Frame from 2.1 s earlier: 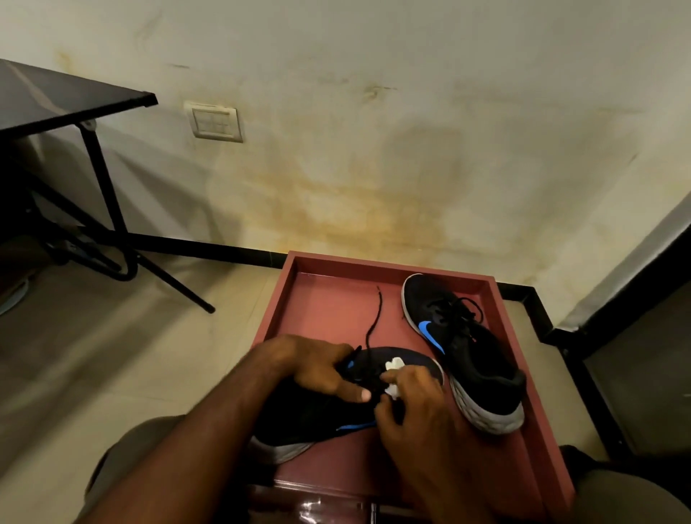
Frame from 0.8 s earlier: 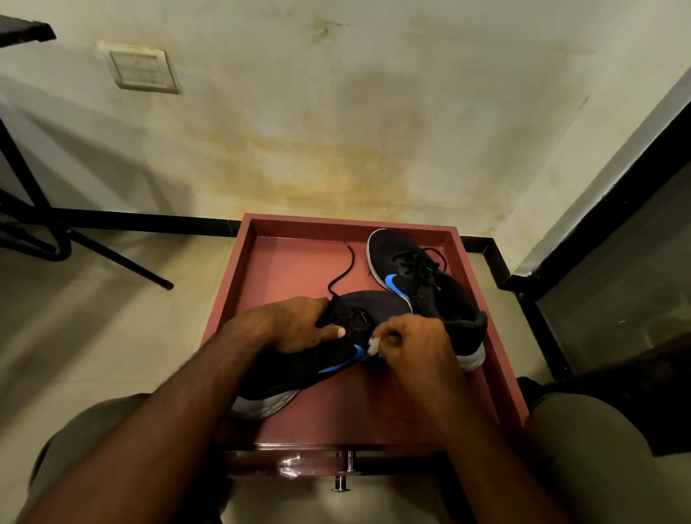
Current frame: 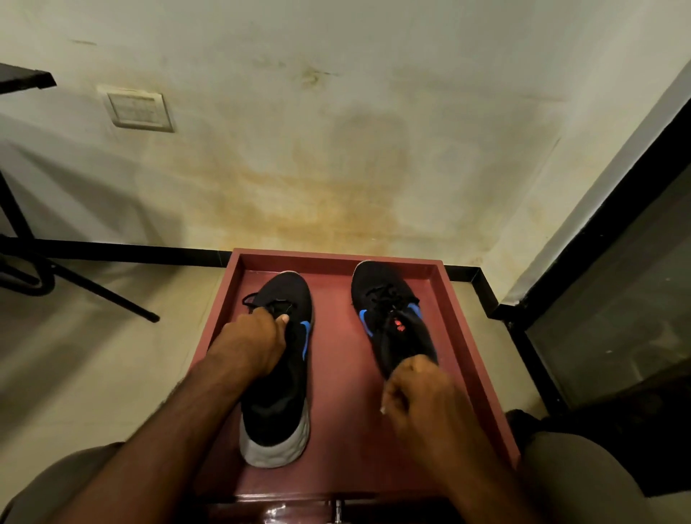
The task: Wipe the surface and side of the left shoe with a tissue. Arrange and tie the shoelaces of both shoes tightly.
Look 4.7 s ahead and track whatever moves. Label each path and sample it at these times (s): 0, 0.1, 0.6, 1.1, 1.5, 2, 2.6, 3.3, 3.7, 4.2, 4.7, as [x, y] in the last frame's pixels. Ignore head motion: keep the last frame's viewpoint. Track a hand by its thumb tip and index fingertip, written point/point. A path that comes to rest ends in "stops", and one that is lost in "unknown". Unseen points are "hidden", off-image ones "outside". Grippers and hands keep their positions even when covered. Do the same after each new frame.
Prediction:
black sneaker with blue logo: [280, 367] [280, 368] [282, 360] [288, 355] [279, 362] [270, 377] [295, 342] [295, 342] [295, 342] [252, 363] [266, 348]
black sneaker with blue logo: [393, 327] [379, 347] [371, 367] [371, 367] [371, 367] [371, 367] [372, 362] [380, 333] [378, 366] [374, 377] [374, 377]
crumpled white tissue: [383, 409] [358, 424] [427, 385] [425, 393] [426, 395] hidden hidden [430, 418] stops
left hand: [283, 314]/[262, 329] [287, 313]/[263, 324] [290, 329]/[292, 320] [296, 289]/[306, 277] [286, 293]/[289, 269] [320, 308]/[321, 311] [356, 358]/[352, 328] [366, 312]/[365, 301] [321, 316]/[293, 316] [267, 386]/[249, 392] [279, 378]/[269, 374]
right hand: [389, 384]/[388, 399] [368, 406]/[368, 416] [431, 387]/[420, 389] [425, 376]/[422, 379] [427, 379]/[425, 376] [401, 372]/[398, 355] [391, 355]/[394, 344] [394, 368]/[395, 366] [391, 377]/[402, 386] [264, 354]/[269, 343] [302, 324]/[313, 331]

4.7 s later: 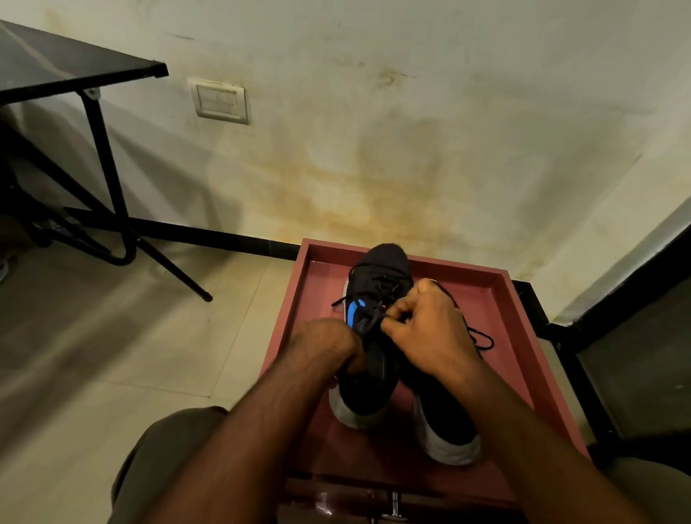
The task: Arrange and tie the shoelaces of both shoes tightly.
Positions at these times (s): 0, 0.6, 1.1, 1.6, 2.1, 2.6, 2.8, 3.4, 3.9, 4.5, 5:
black sneaker with blue logo: [369, 333] [375, 366] [382, 367] [376, 371] [394, 384] [460, 440] [443, 428] [423, 400] [397, 384] [366, 374] [385, 375]
black sneaker with blue logo: [443, 389] [443, 389] [443, 389] [443, 389] [443, 389] [443, 389] [443, 389] [443, 389] [443, 389] [443, 389] [454, 372]
left hand: [351, 366]/[337, 362] [358, 360]/[344, 355] [386, 288]/[386, 305] [403, 294]/[371, 315] [415, 216]/[413, 186] [488, 222]/[458, 233] [456, 250]/[454, 292] [419, 106]/[413, 157] [408, 272]/[413, 305] [377, 236]/[363, 243] [459, 326]/[420, 327]
right hand: [384, 316]/[394, 324] [382, 332]/[386, 331] [387, 329]/[408, 345] [405, 291]/[400, 307] [419, 271]/[403, 268] [545, 69]/[498, 110] outside [446, 180]/[419, 218] [521, 120]/[496, 135] [510, 342]/[487, 351] [476, 343]/[466, 329]

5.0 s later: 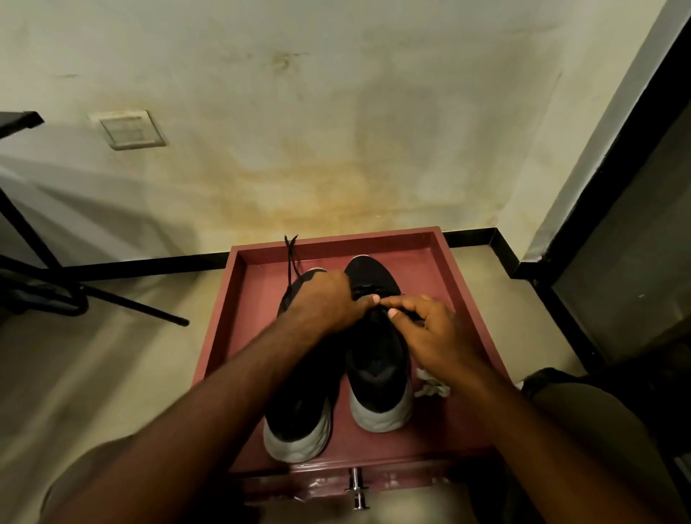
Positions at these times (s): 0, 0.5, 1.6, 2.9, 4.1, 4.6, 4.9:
left hand: [375, 297]/[339, 308] [370, 256]/[371, 252] [395, 311]/[388, 320] [299, 250]/[286, 255] [292, 287]/[276, 309] [292, 287]/[281, 303] [296, 289]/[284, 306]
right hand: [391, 311]/[380, 300] [386, 308]/[379, 288] [393, 271]/[388, 310] [379, 219]/[368, 237] [353, 297]/[360, 299] [358, 154]/[335, 155] [365, 204]/[361, 214]

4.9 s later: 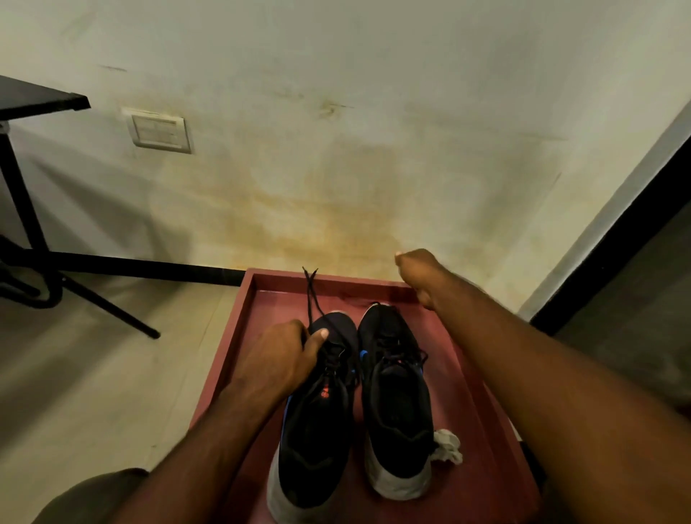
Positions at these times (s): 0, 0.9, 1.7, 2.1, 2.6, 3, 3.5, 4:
black sneaker with blue logo: [315, 416] [322, 417] [325, 400] [326, 401] [321, 403] [309, 411] [309, 408] [313, 406]
black sneaker with blue logo: [395, 400] [398, 398] [397, 405] [395, 405] [382, 411] stops
left hand: [324, 327]/[304, 342] [324, 382]/[314, 341] [323, 362]/[313, 339] [333, 341]/[312, 365] [317, 318]/[318, 336] [332, 309]/[339, 306] [346, 340]/[354, 305] [334, 351]/[339, 338]
right hand: [397, 255]/[391, 263] [402, 452]/[393, 415] [399, 460]/[413, 460] [388, 459]/[407, 458] [353, 361]/[354, 375] [324, 342]/[320, 348] [345, 320]/[334, 318] [377, 308]/[389, 290]

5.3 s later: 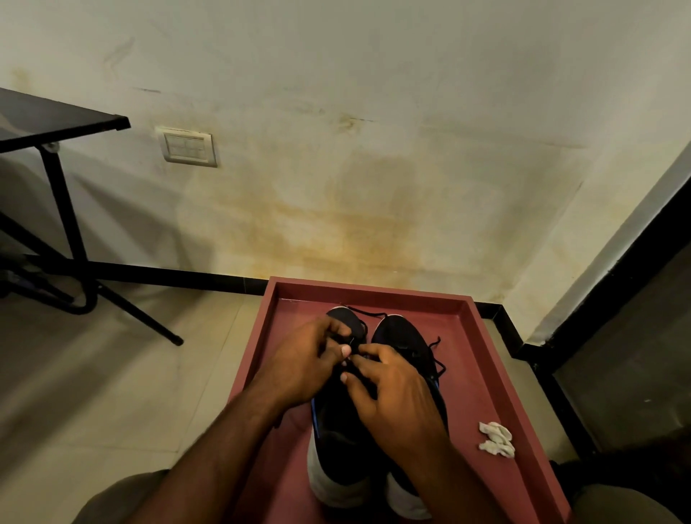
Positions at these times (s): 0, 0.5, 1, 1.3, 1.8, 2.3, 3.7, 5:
left hand: [345, 346]/[348, 333] [349, 341]/[351, 343] [345, 341]/[349, 348] [349, 340]/[352, 348] [343, 362]/[346, 354] [351, 326]/[357, 343] [350, 347]/[352, 342] [329, 323]/[325, 312]
right hand: [344, 370]/[343, 353] [371, 347]/[373, 376] [490, 304]/[494, 347] [437, 360]/[432, 340] [375, 360]/[390, 379] [398, 330]/[384, 350] [358, 353]/[356, 352] [374, 347]/[384, 361]

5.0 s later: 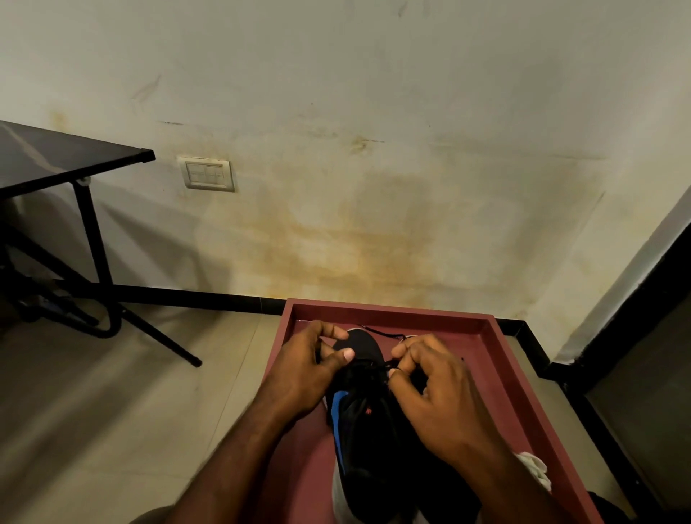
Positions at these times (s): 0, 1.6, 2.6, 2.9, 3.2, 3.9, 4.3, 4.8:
black sneaker with blue logo: [367, 430] [358, 397] [355, 386] stops
black sneaker with blue logo: [437, 459] [458, 402] [469, 433] [468, 429] [474, 427] [496, 410] [485, 430] [475, 433]
left hand: [348, 348]/[344, 336] [348, 376]/[342, 359] [442, 365]/[401, 393] [432, 373]/[418, 369] [445, 362]/[440, 365] [523, 404]/[518, 400] [455, 301]/[477, 334] [474, 354]/[463, 354]
right hand: [395, 372]/[407, 388] [483, 430]/[465, 451] [457, 374]/[462, 395] [446, 377]/[441, 374] [456, 368]/[449, 352] [576, 269]/[536, 306] [495, 339]/[470, 328] [512, 338]/[485, 360]

